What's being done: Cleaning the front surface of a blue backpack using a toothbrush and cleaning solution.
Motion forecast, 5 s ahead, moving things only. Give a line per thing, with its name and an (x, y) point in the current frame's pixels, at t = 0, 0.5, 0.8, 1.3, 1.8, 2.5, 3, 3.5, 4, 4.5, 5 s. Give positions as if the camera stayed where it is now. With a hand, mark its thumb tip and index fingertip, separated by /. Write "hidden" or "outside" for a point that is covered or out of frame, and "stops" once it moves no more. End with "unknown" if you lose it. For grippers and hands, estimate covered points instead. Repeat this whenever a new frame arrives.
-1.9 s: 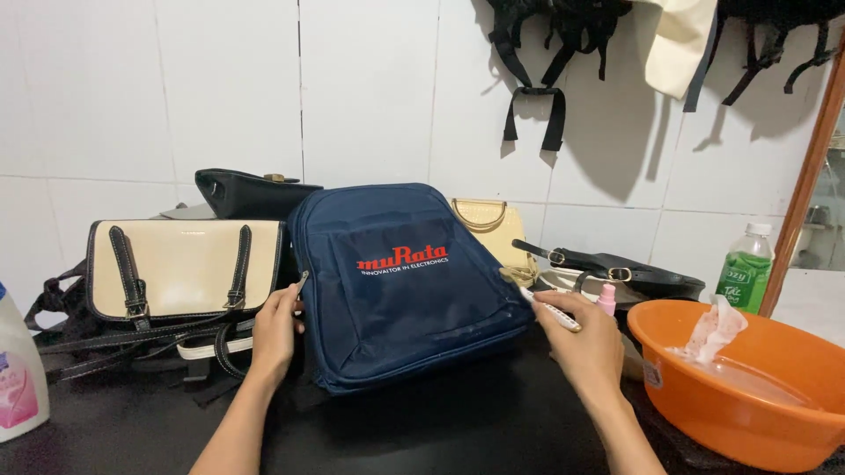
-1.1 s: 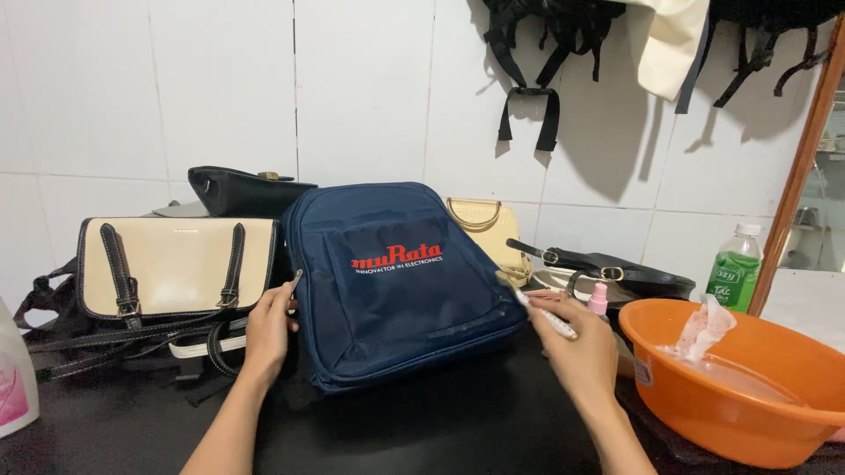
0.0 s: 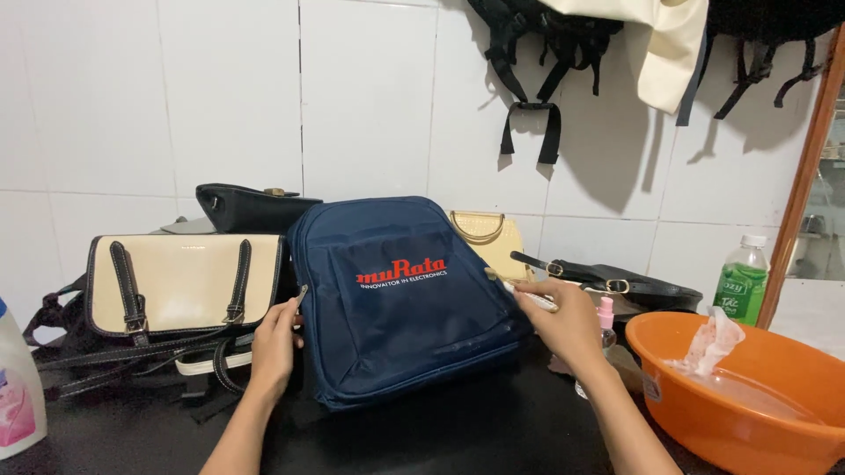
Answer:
white toothbrush: (520, 292) (539, 331) (512, 305) (495, 280) (530, 317) (497, 279) (542, 310) (545, 325) (489, 281) (507, 302) (542, 331)
left hand: (291, 300)/(305, 307) (291, 299)/(303, 306) (290, 301)/(304, 307) (292, 299)/(305, 306) (302, 305)/(304, 298) stops
right hand: (518, 294)/(512, 289) (536, 334)/(533, 326) (511, 308)/(507, 303) (495, 283)/(491, 281) (531, 316)/(523, 319) (498, 281)/(496, 277) (540, 309)/(540, 310) (545, 330)/(542, 323) (489, 287)/(487, 278) (507, 303)/(503, 302) (542, 334)/(539, 330)

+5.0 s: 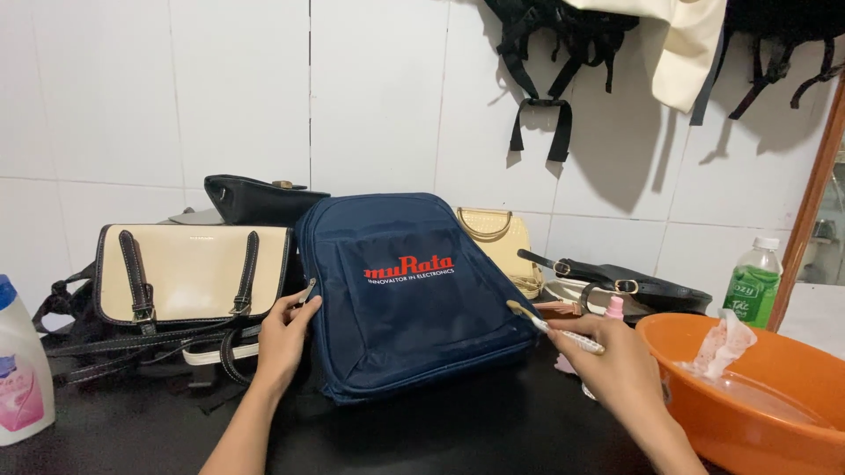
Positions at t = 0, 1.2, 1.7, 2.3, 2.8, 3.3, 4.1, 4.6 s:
white toothbrush: (552, 329) (485, 261) (498, 276) (506, 276) (507, 278) (505, 283) (520, 281) (532, 282)
right hand: (552, 332)/(548, 328) (483, 266)/(484, 260) (497, 277)/(497, 273) (506, 277)/(504, 273) (504, 281)/(503, 277) (501, 283)/(499, 278) (519, 280)/(512, 280) (531, 282)/(523, 286)

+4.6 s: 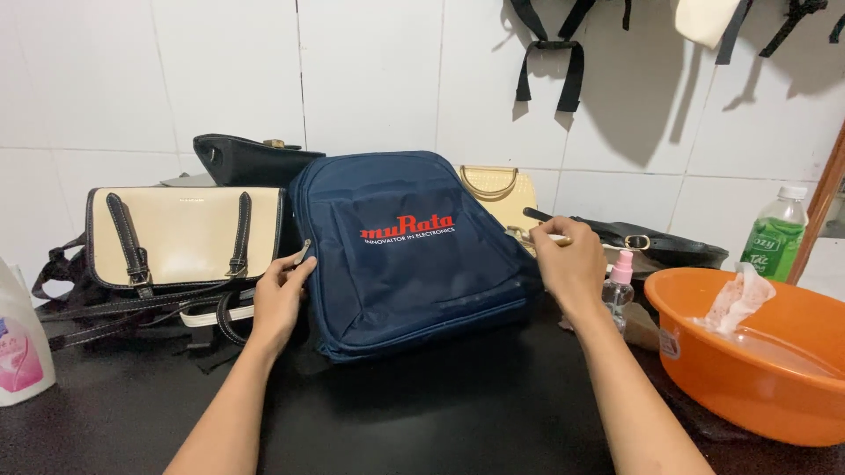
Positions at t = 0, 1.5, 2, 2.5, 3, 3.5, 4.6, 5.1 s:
right hand: (535, 237)/(527, 242) (531, 246)/(534, 256) (530, 243)/(534, 256) (532, 244)/(537, 257) (543, 240)/(546, 255) (530, 242)/(535, 256) (531, 243)/(532, 257) (526, 244)/(520, 246)

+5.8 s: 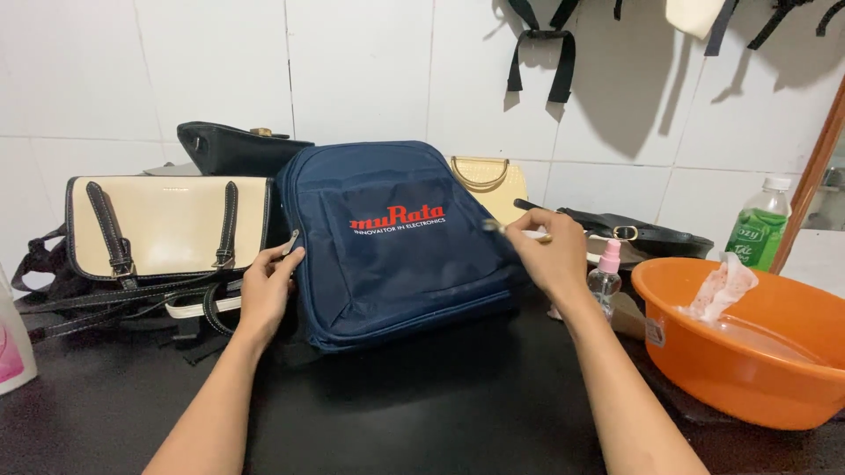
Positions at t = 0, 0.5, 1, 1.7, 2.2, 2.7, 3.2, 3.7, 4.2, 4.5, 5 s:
white toothbrush: (516, 232) (524, 230) (503, 219) (473, 205) (460, 196) (469, 213) (502, 246) (441, 207) (407, 210) (468, 224) (457, 343)
right hand: (510, 232)/(506, 238) (520, 228)/(515, 230) (501, 223)/(499, 214) (473, 208)/(472, 205) (456, 199)/(458, 195) (469, 218)/(468, 214) (499, 250)/(498, 250) (436, 210)/(438, 205) (404, 215)/(404, 211) (464, 228)/(468, 228) (454, 360)/(445, 341)

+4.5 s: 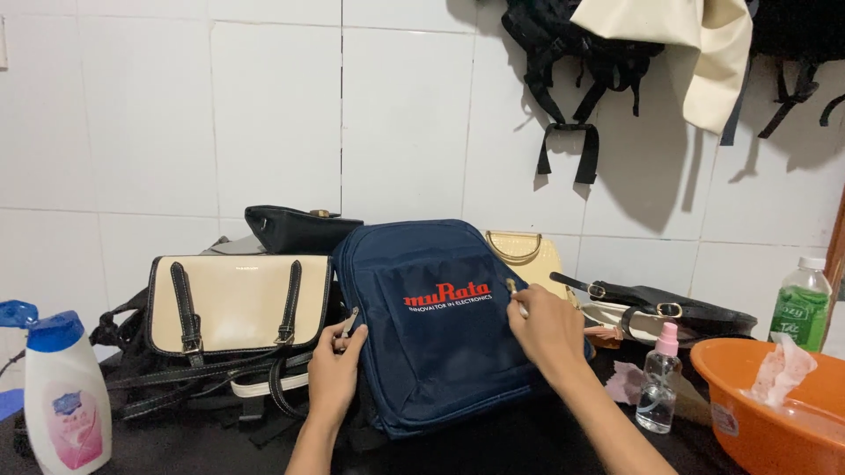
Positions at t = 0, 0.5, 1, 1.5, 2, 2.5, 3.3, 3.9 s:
white toothbrush: (518, 300) (523, 423) (543, 441) (525, 449) (653, 415) (605, 414) (464, 468) (424, 419)
right hand: (514, 303)/(516, 303) (523, 441)/(510, 420) outside/(537, 444) outside/(531, 448) (652, 428)/(642, 409) (607, 426)/(594, 403) outside (425, 436)/(414, 424)

